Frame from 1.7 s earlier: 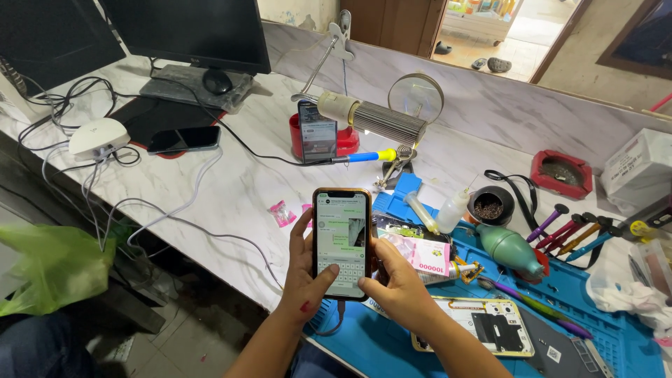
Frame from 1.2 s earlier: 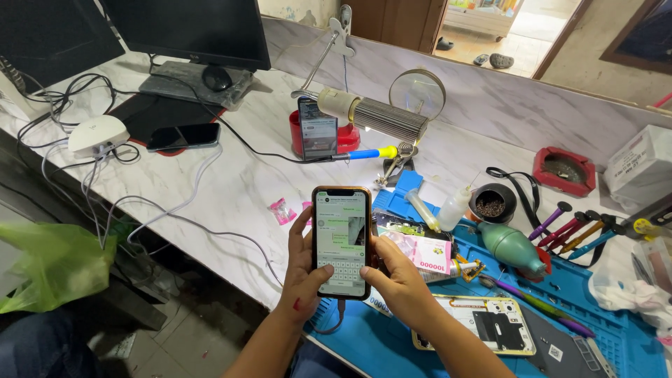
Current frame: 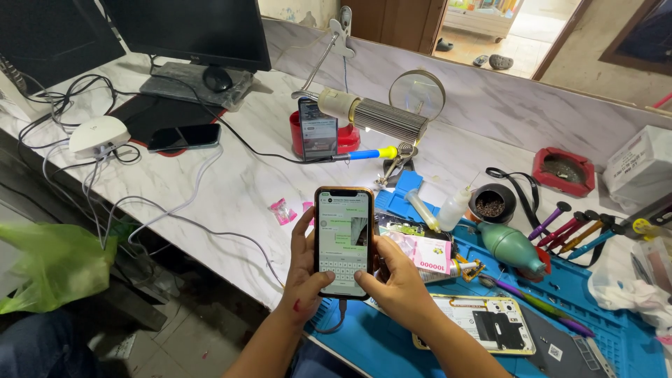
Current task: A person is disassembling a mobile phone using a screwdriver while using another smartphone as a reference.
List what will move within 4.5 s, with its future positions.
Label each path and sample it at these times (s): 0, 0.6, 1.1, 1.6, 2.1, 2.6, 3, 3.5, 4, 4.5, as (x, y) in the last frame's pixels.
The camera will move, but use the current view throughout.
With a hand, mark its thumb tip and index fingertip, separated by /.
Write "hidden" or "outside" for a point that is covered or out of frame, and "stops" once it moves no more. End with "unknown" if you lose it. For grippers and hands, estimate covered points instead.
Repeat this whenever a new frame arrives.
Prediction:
right hand: (358, 270)/(354, 236) (363, 271)/(352, 244) (363, 275)/(352, 245) (361, 278)/(352, 244) (359, 276)/(353, 241) (355, 270)/(352, 234) (353, 270)/(352, 237) (345, 282)/(353, 240) (355, 278)/(352, 240) (354, 273)/(349, 239)

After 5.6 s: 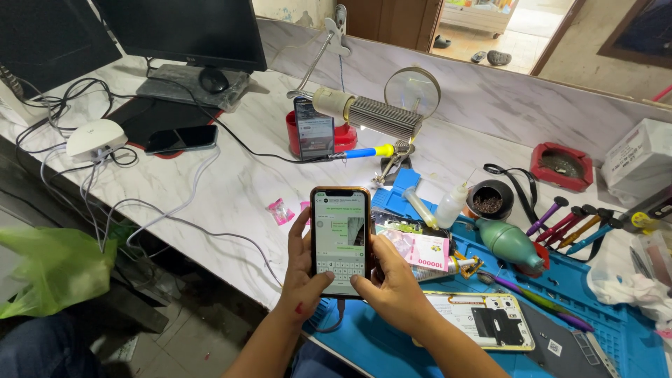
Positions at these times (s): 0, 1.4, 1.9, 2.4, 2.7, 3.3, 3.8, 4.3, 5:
left hand: (330, 274)/(308, 210) (345, 270)/(305, 209) (327, 278)/(309, 208) (329, 265)/(307, 210) (331, 275)/(307, 209) stops

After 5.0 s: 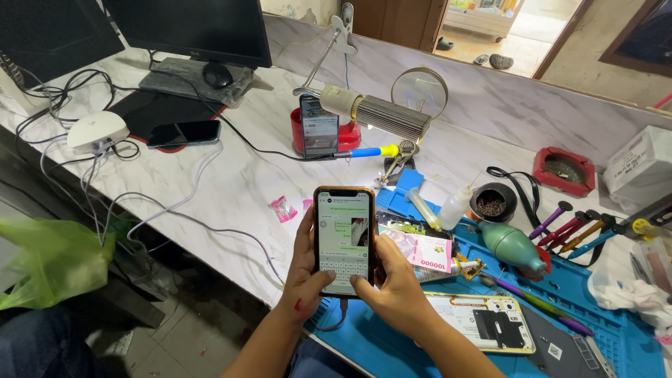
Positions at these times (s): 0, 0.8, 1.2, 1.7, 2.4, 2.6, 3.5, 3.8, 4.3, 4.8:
left hand: (333, 274)/(312, 208) (326, 274)/(312, 207) (328, 277)/(320, 212) (332, 275)/(312, 209) (326, 276)/(313, 209) (329, 274)/(316, 212) (330, 277)/(317, 210) (329, 272)/(316, 208) (331, 286)/(327, 212) (328, 290)/(321, 208)

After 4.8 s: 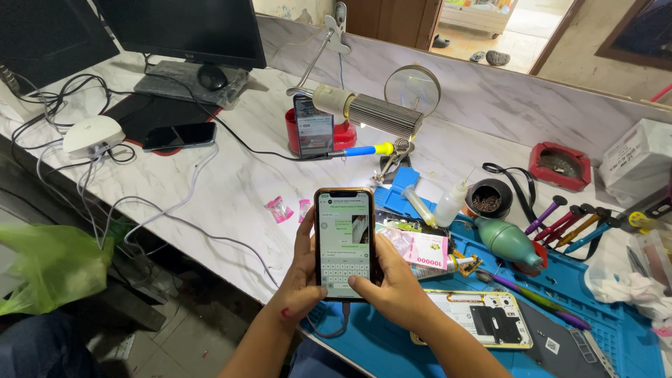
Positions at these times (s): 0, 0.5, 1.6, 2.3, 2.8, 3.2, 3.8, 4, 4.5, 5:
smartphone in orange-brown case: (345, 245) (344, 245) (346, 246) (345, 245) (341, 243) (333, 252) (306, 255) stops
grey precision screwdriver: hidden hidden hidden hidden hidden hidden (570, 257) (598, 268) (558, 280) (654, 288)
left hand: (323, 290)/(315, 207) (323, 292)/(314, 208) (324, 293)/(324, 213) (325, 291)/(316, 209) (323, 277)/(315, 207) (314, 224)/(323, 203) (299, 206)/(286, 242) (308, 212)/(297, 242) (445, 265)/(470, 265) (496, 303)/(498, 295)
right hand: (350, 274)/(348, 236) (355, 277)/(347, 239) (349, 264)/(348, 234) (355, 263)/(348, 236) (339, 303)/(344, 241) (362, 286)/(383, 214) (548, 286)/(532, 239) (568, 292)/(557, 246) (533, 296)/(587, 255) (623, 293)/outside

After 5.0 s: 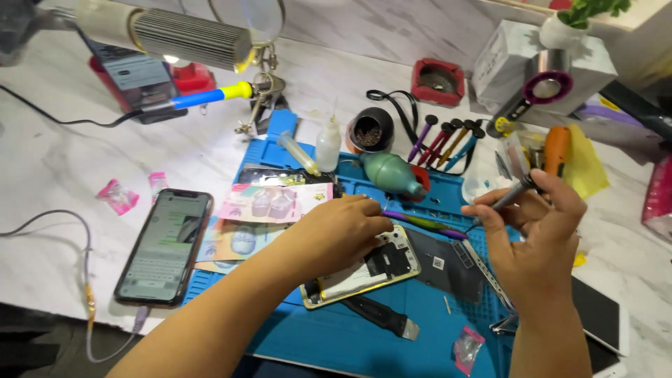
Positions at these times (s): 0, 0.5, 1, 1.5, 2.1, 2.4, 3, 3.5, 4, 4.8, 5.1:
grey precision screwdriver: (506, 200) (494, 201) (496, 197) (499, 197) (463, 211) (461, 227) (504, 265) (491, 270) (453, 237) (444, 220) (437, 225)
left hand: (381, 244)/(382, 235) (426, 254)/(428, 258) (426, 248)/(427, 254) (444, 258)/(454, 256) (394, 223)/(395, 224) (390, 221)/(390, 221) (420, 250)/(426, 256) (431, 256)/(428, 253) (401, 241)/(405, 237) (404, 236)/(410, 219) (380, 226)/(385, 226)
right hand: (483, 209)/(528, 183) (480, 223)/(502, 164) (482, 223)/(498, 166) (481, 214)/(511, 169) (439, 234)/(483, 186) (434, 246)/(498, 204) (564, 257)/(480, 242) (542, 261)/(466, 249) (427, 248)/(468, 211) (426, 228)/(474, 197) (423, 240)/(465, 206)

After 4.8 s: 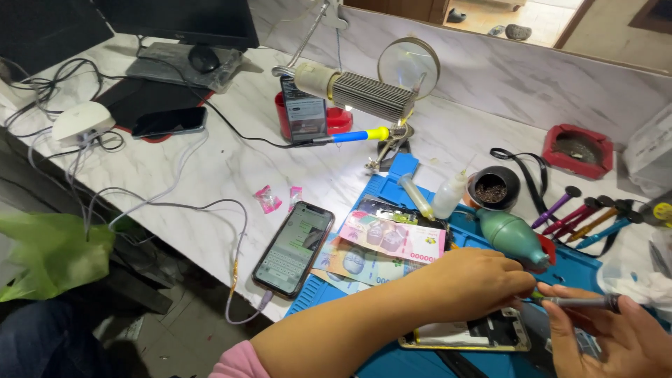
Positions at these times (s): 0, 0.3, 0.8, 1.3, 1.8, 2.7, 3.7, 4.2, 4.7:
grey precision screwdriver: (580, 302) (572, 305) (547, 300) (633, 295) (630, 298) (605, 294) (541, 286) (543, 291) (536, 293)
left hand: (519, 305)/(529, 289) (493, 287)/(499, 288) (475, 290)/(481, 286) (479, 363)/(511, 280) (460, 358)/(531, 287) (462, 363)/(526, 284) (459, 365)/(483, 308) stops
right hand: (552, 304)/(627, 287) (547, 316)/(615, 294) (526, 315)/(579, 294) (597, 305)/outside (591, 307)/(670, 292) (571, 306)/(643, 286) (518, 301)/(562, 276) (517, 301)/(565, 278) (524, 303)/(551, 285)

